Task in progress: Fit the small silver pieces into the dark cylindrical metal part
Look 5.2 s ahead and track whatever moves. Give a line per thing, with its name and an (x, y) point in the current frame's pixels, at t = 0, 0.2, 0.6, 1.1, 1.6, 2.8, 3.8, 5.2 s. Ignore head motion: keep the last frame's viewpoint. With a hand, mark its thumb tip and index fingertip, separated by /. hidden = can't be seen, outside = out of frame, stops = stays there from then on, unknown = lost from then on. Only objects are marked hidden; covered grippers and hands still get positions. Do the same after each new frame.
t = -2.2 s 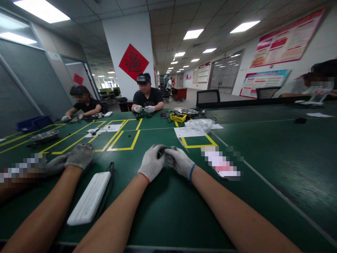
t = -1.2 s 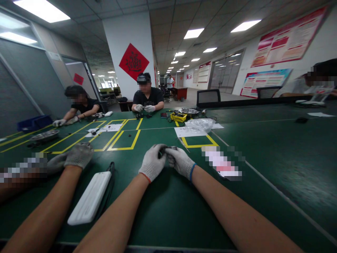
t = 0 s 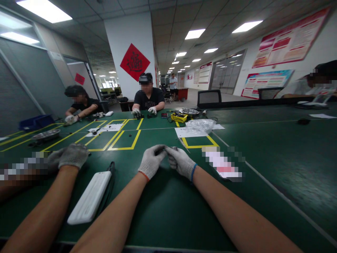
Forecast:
left hand: (166, 152)/(167, 148) (166, 152)/(168, 149) (162, 147)/(165, 147) (159, 144)/(160, 145) (157, 142)/(159, 147) (159, 147)/(161, 144) (162, 148)/(164, 146) (166, 153)/(166, 153)
right hand: (162, 147)/(170, 153) (163, 147)/(170, 153) (163, 146)/(167, 153) (163, 145)/(166, 152) (163, 146)/(165, 152) (166, 153)/(165, 146) (164, 155)/(162, 148) (164, 159)/(159, 153)

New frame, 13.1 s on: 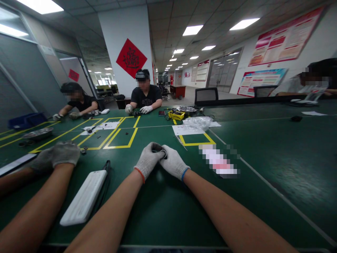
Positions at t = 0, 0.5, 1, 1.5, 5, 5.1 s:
left hand: (163, 153)/(161, 150) (163, 153)/(161, 150) (163, 153)/(161, 150) (164, 154)/(161, 150) (128, 142)/(129, 143) (155, 143)/(157, 139)

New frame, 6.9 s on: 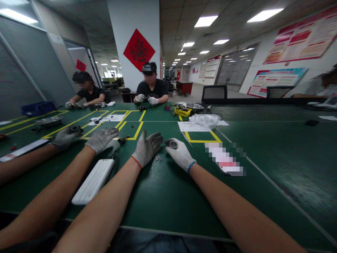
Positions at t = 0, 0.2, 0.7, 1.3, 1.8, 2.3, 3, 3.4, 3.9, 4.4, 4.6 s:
dark cylindrical metal part with silver ring: (173, 145) (172, 144) (169, 143) (165, 141) (156, 137) (158, 138) (159, 137) (151, 142) (151, 141) (152, 132) (152, 130)
left hand: (145, 128)/(162, 133) (153, 131)/(165, 137) (170, 146)/(169, 142) (167, 144)/(167, 141) (160, 136)/(160, 136) (163, 138)/(162, 137) (164, 140)/(162, 134) (150, 145)/(153, 139) (150, 143)/(151, 138) (151, 134)/(151, 131) (151, 131)/(150, 129)
right hand: (165, 148)/(164, 144) (164, 146)/(164, 143) (163, 149)/(166, 137) (164, 149)/(164, 137) (166, 146)/(163, 144) (165, 147)/(164, 147) (166, 148)/(165, 144) (165, 147)/(165, 145) (164, 148)/(165, 146) stops

